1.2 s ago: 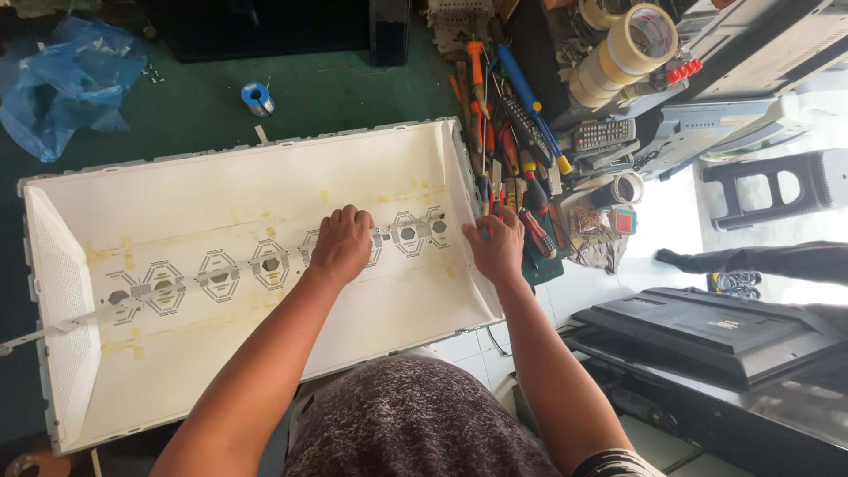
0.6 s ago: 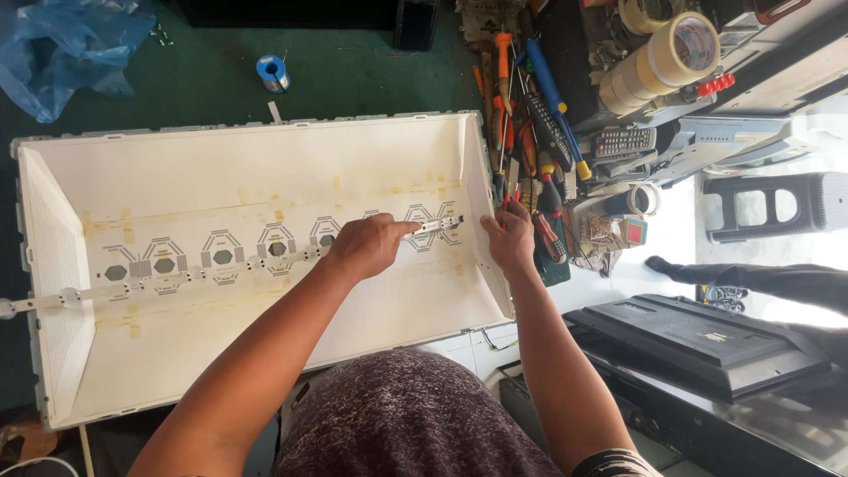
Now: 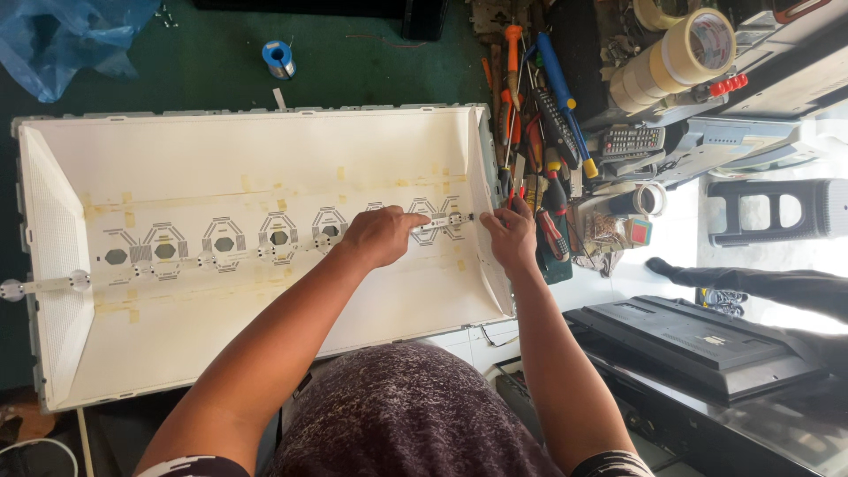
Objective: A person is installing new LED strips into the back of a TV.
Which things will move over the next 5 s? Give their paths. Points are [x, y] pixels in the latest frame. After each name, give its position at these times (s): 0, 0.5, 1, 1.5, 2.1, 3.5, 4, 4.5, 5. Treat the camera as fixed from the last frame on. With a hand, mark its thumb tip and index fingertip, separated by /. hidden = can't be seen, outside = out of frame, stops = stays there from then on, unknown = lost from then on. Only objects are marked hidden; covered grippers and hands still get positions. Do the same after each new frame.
long white LED strip: [238, 256] [233, 257] [284, 265] [206, 262] [240, 261] [239, 253] [242, 253] [287, 245] [273, 244]
left hand: [404, 235]/[425, 230] [405, 237]/[428, 231] [406, 243]/[426, 239] [419, 234]/[425, 237] [403, 238]/[419, 242] [407, 238]/[430, 234] [411, 238]/[429, 230] [405, 240]/[414, 227] [400, 237]/[404, 232]
right hand: [486, 221]/[488, 224] [483, 222]/[487, 224] [491, 222]/[500, 238] [510, 208]/[504, 205] [476, 219]/[482, 216] [482, 223]/[486, 220] [488, 239]/[495, 235] [465, 286]/[476, 268] [473, 284]/[482, 275]

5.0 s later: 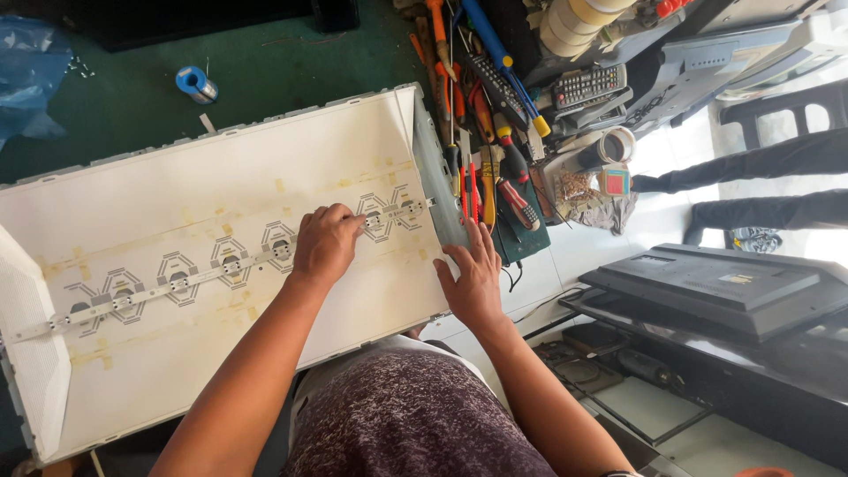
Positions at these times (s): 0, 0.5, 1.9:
long white LED strip: [225, 269] [225, 283] [215, 283]
left hand: [358, 236]/[362, 230] [357, 247]/[363, 242] [0, 370]/outside
right hand: [437, 270]/[446, 259] [443, 270]/[451, 262] [460, 275]/[479, 254]

